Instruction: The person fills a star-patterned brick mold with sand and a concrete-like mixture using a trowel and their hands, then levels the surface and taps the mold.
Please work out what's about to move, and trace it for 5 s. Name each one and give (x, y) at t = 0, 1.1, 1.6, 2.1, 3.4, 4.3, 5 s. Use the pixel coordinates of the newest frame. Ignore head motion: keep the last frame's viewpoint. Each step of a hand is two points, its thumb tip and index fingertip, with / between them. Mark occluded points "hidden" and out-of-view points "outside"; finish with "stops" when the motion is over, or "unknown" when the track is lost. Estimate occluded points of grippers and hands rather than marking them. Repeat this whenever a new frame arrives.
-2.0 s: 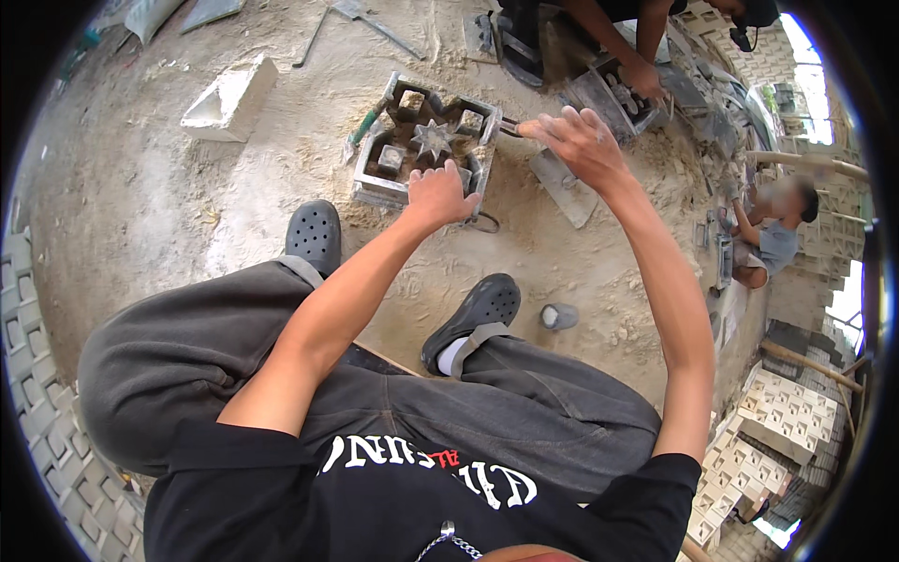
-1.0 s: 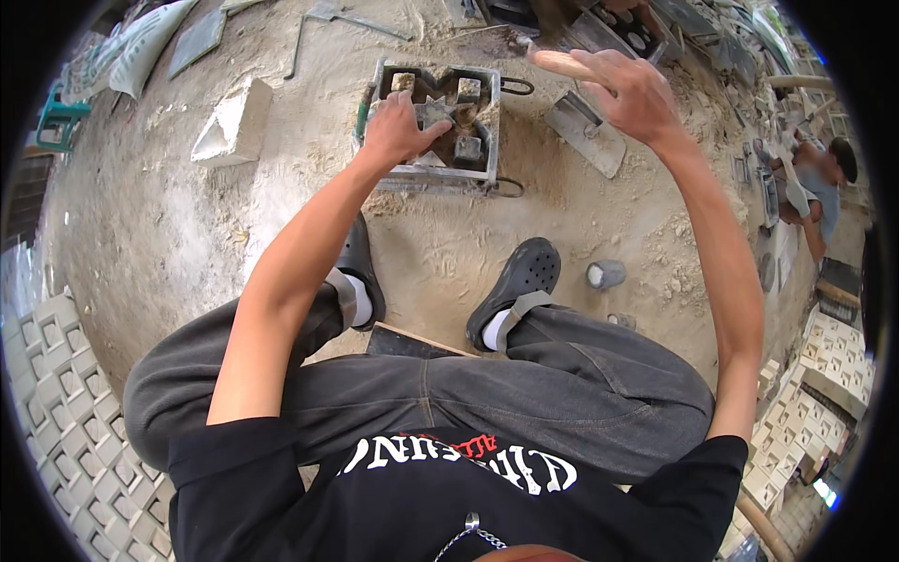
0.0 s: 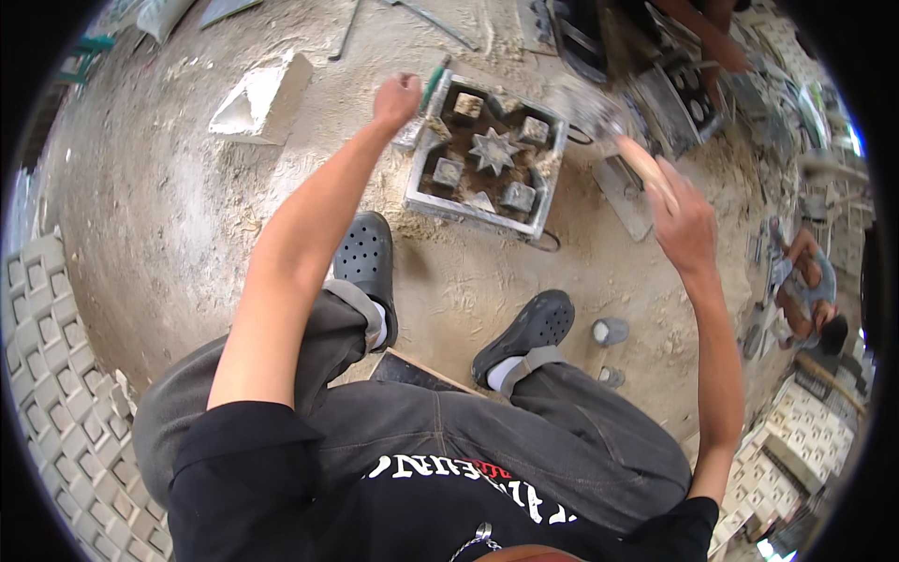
wooden-handled trowel: (614, 135) (686, 305) (655, 288) (652, 291) (663, 291) stops
green-handled metal tamper: (427, 96) (427, 96) (427, 96) (427, 96) (415, 42) (446, 36) (474, 82)
left hand: (416, 79)/(411, 80) (401, 70)/(390, 72) (391, 92)/(382, 92) (403, 106)/(395, 107) outside/(423, 2) outside (488, 14)/(467, 57)
right hand: (658, 187)/(664, 161) (679, 326)/(676, 324) (632, 323)/(637, 321) (623, 346)/(631, 340) (616, 329)/(619, 306) (423, 146)/(425, 110) (524, 168)/(564, 152)

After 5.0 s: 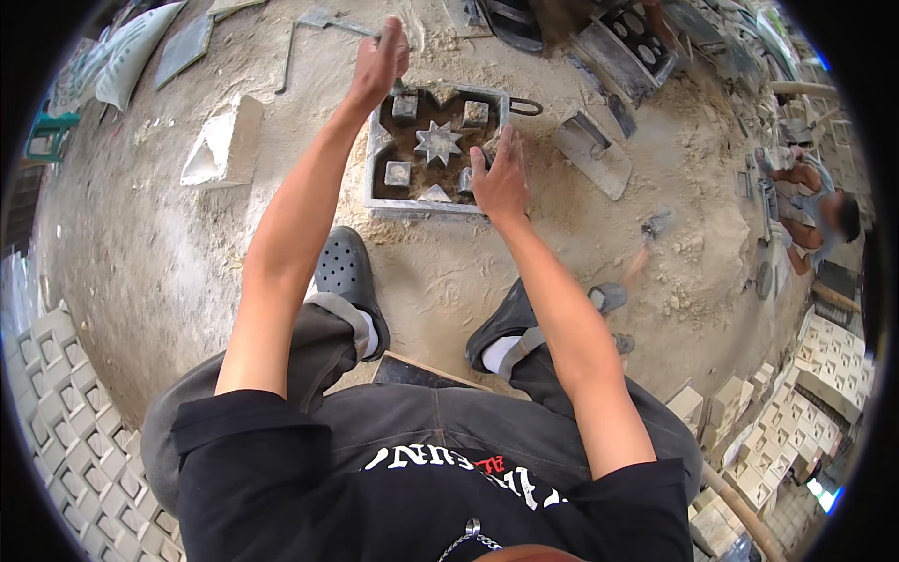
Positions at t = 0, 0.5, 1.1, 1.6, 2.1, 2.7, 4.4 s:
left hand: (392, 18)/(387, 62) (385, 14)/(396, 52) (376, 28)/(392, 65) (382, 4)/(396, 46) (373, 25)/(390, 63) (395, 15)/(408, 54) (330, 19)/(355, 59)

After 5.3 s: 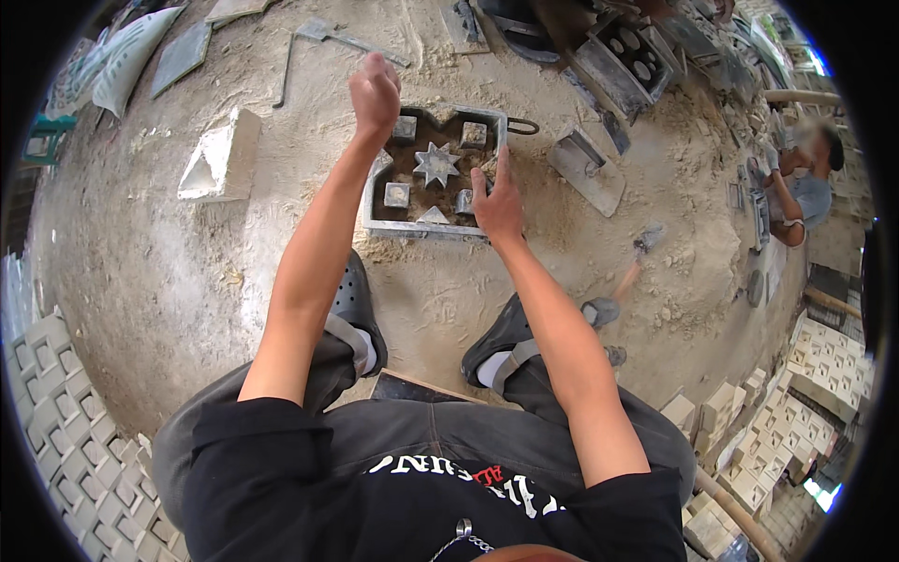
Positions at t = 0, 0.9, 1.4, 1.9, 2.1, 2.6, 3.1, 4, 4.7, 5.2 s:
green-handled metal tamper: hidden hidden (397, 112) (396, 111) (396, 110) (400, 118) (401, 144) (413, 137) hidden hidden
left hand: (378, 43)/(388, 85) (384, 44)/(395, 87) (360, 35)/(380, 81) (367, 56)/(385, 95) (389, 52)/(394, 90) (373, 43)/(382, 86) (367, 77)/(375, 113) (387, 85)/(399, 118) (385, 81)/(396, 119) (396, 85)/(403, 123)

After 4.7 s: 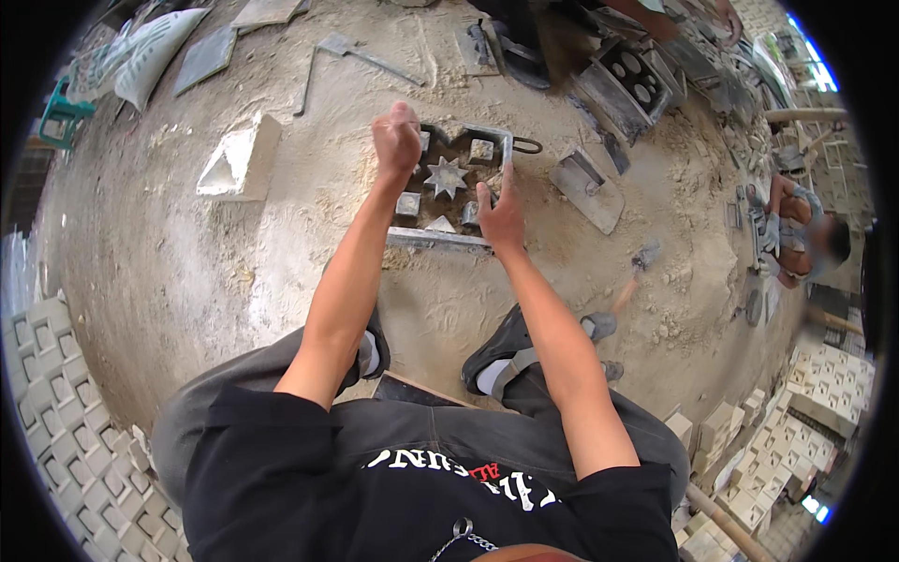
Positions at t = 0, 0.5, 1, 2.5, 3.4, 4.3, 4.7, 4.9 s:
green-handled metal tamper: hidden hidden hidden hidden hidden (424, 161) (427, 144) (430, 134)
left hand: (400, 97)/(409, 133) (410, 101)/(415, 136) (397, 97)/(410, 132) (423, 87)/(422, 129) (388, 86)/(399, 127) (428, 93)/(422, 136) (393, 65)/(407, 107) (430, 63)/(433, 105)

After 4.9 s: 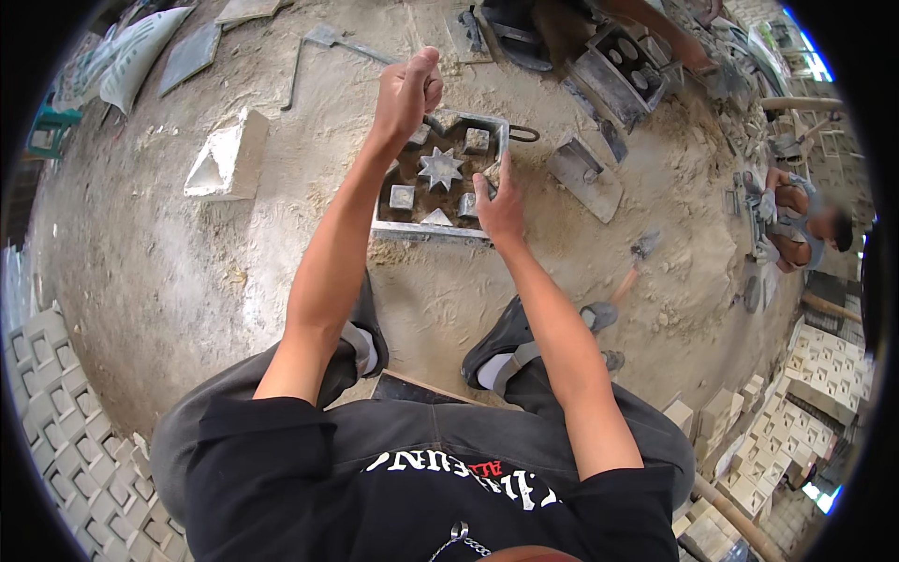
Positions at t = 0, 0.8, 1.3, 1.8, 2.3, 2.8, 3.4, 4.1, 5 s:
green-handled metal tamper: (420, 124) (416, 129) (413, 132) (414, 140) (423, 145) (416, 138) (406, 129) (401, 152) (407, 153)
left hand: (418, 49)/(423, 93) (403, 80)/(409, 115) (403, 79)/(399, 115) (406, 94)/(402, 129) (416, 100)/(411, 133) (417, 92)/(409, 128) (382, 60)/(387, 97) (398, 96)/(392, 126) (411, 89)/(403, 124)

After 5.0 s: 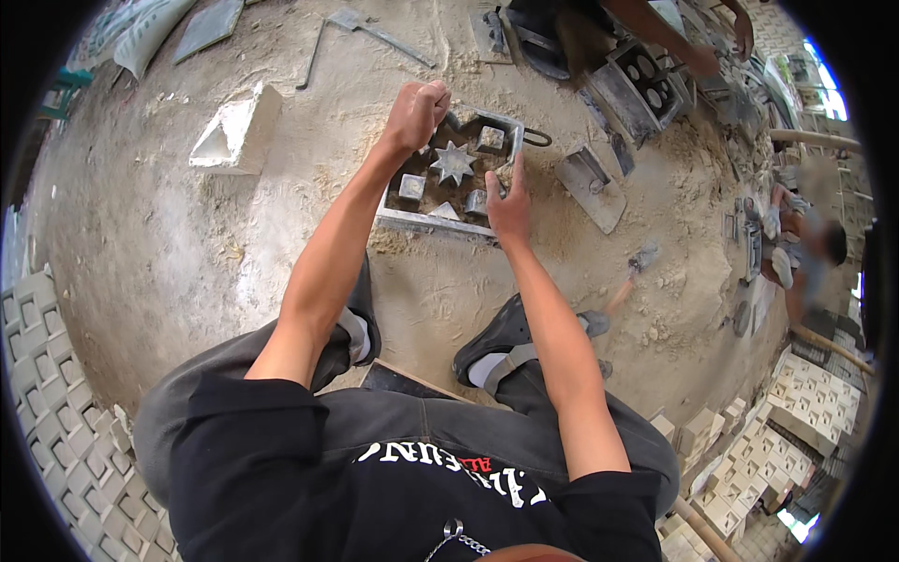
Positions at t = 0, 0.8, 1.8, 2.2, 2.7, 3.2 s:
green-handled metal tamper: (426, 143) hidden (449, 110) (468, 103) (467, 108) (465, 111)
left hand: (438, 81)/(425, 114) (422, 70)/(426, 105) (452, 47)/(442, 83) (469, 55)/(458, 90) stops

